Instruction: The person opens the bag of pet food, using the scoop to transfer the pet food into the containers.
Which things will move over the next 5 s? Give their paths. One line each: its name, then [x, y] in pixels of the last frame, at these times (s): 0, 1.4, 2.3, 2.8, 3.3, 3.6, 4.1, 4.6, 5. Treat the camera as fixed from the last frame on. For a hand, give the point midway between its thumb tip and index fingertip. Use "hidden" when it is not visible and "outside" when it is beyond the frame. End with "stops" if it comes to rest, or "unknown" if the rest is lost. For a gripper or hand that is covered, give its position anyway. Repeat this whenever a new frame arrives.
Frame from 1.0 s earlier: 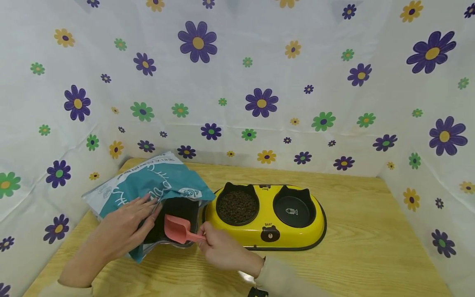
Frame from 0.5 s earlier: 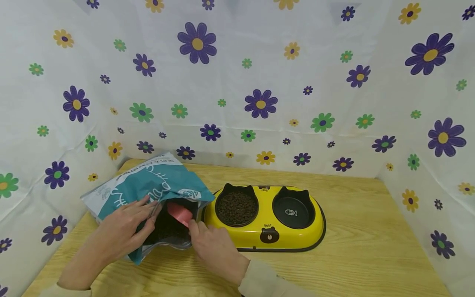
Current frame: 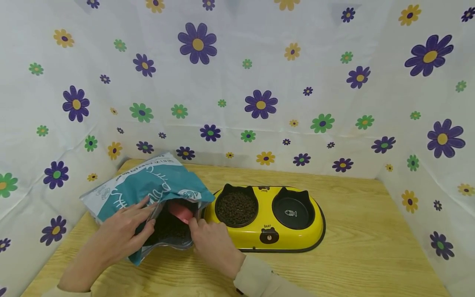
pink plastic scoop: [183, 214] [187, 226] [187, 224] [189, 222] [205, 219] [230, 212] [254, 204] [251, 203] [248, 200]
right hand: [193, 226] [194, 228] [193, 227] [200, 229] [216, 231] [235, 224] [256, 215] [253, 214] [252, 216]

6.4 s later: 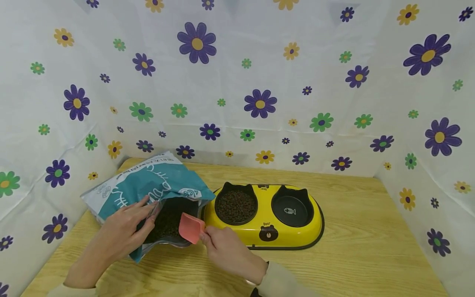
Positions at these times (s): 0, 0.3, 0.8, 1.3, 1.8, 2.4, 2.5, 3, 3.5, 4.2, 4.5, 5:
pink plastic scoop: [193, 229] [188, 226] [185, 226] [182, 228] [178, 224] [182, 222] [183, 221] [192, 219] [215, 208] [244, 206] [248, 209] [244, 208]
right hand: [198, 234] [190, 231] [186, 230] [184, 230] [182, 228] [189, 228] [190, 227] [200, 225] [220, 216] [245, 209] [247, 211] [244, 214]

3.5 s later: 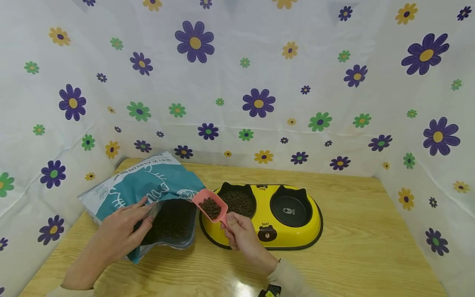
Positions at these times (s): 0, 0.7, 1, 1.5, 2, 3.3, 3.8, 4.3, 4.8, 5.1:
pink plastic scoop: [214, 209] [243, 207] [247, 209] [242, 208] [243, 198] [241, 207] [213, 230] [186, 228] [183, 220] [180, 222]
right hand: [219, 217] [243, 210] [246, 211] [242, 214] [244, 211] [241, 212] [217, 230] [192, 234] [191, 227] [187, 229]

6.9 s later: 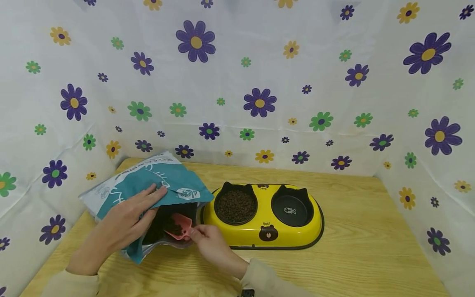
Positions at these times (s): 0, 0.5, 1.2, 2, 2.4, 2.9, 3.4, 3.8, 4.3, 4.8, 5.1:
pink plastic scoop: [183, 228] [186, 227] [199, 229] [254, 201] [253, 202] [250, 200] [252, 199] [255, 197] [215, 223] [186, 229] [186, 228]
right hand: [184, 228] [191, 228] [209, 232] [253, 206] [251, 208] [250, 212] [252, 211] [251, 207] [220, 228] [190, 236] [187, 236]

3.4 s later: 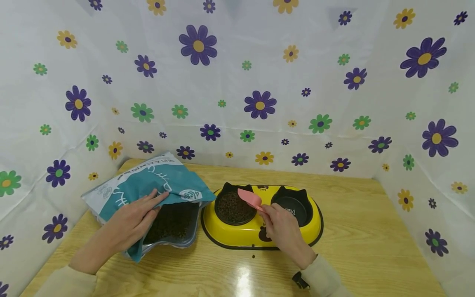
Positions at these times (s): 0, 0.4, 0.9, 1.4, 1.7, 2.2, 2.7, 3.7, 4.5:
pink plastic scoop: [252, 200] [255, 198] [216, 223] [187, 229] [186, 228] [185, 226] [184, 229] [179, 225] [194, 221]
right hand: [252, 211] [251, 208] [221, 228] [190, 235] [188, 235] [186, 231] [186, 232] [185, 228] [202, 227]

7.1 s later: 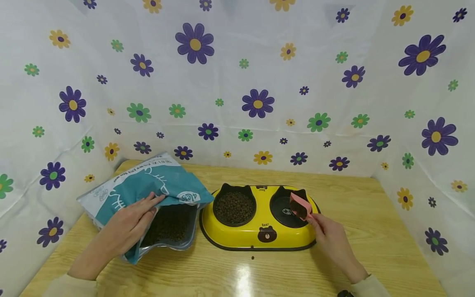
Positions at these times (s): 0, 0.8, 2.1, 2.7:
pink plastic scoop: [302, 206] [302, 204] [270, 224] [220, 233]
right hand: [296, 216] [301, 216] [272, 229] [228, 235]

